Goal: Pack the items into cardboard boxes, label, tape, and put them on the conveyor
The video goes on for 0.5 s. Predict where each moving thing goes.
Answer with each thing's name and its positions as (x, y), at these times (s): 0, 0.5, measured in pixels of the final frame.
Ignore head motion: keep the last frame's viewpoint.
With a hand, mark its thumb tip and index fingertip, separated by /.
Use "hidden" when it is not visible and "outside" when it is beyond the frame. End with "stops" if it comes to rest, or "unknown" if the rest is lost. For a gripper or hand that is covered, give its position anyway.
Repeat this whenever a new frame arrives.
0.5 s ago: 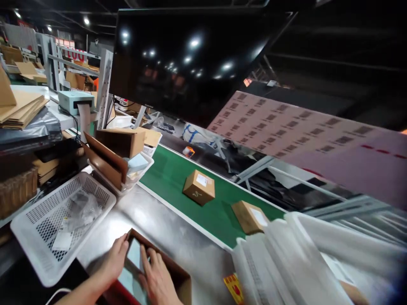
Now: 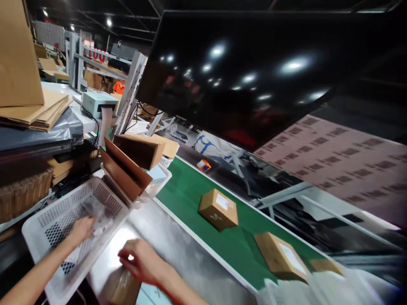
clear bubble wrap bag with white label: (94, 222) (74, 217)
left hand: (95, 224)/(95, 221) (63, 208)/(70, 206)
right hand: (115, 256)/(114, 257) (87, 227)/(89, 225)

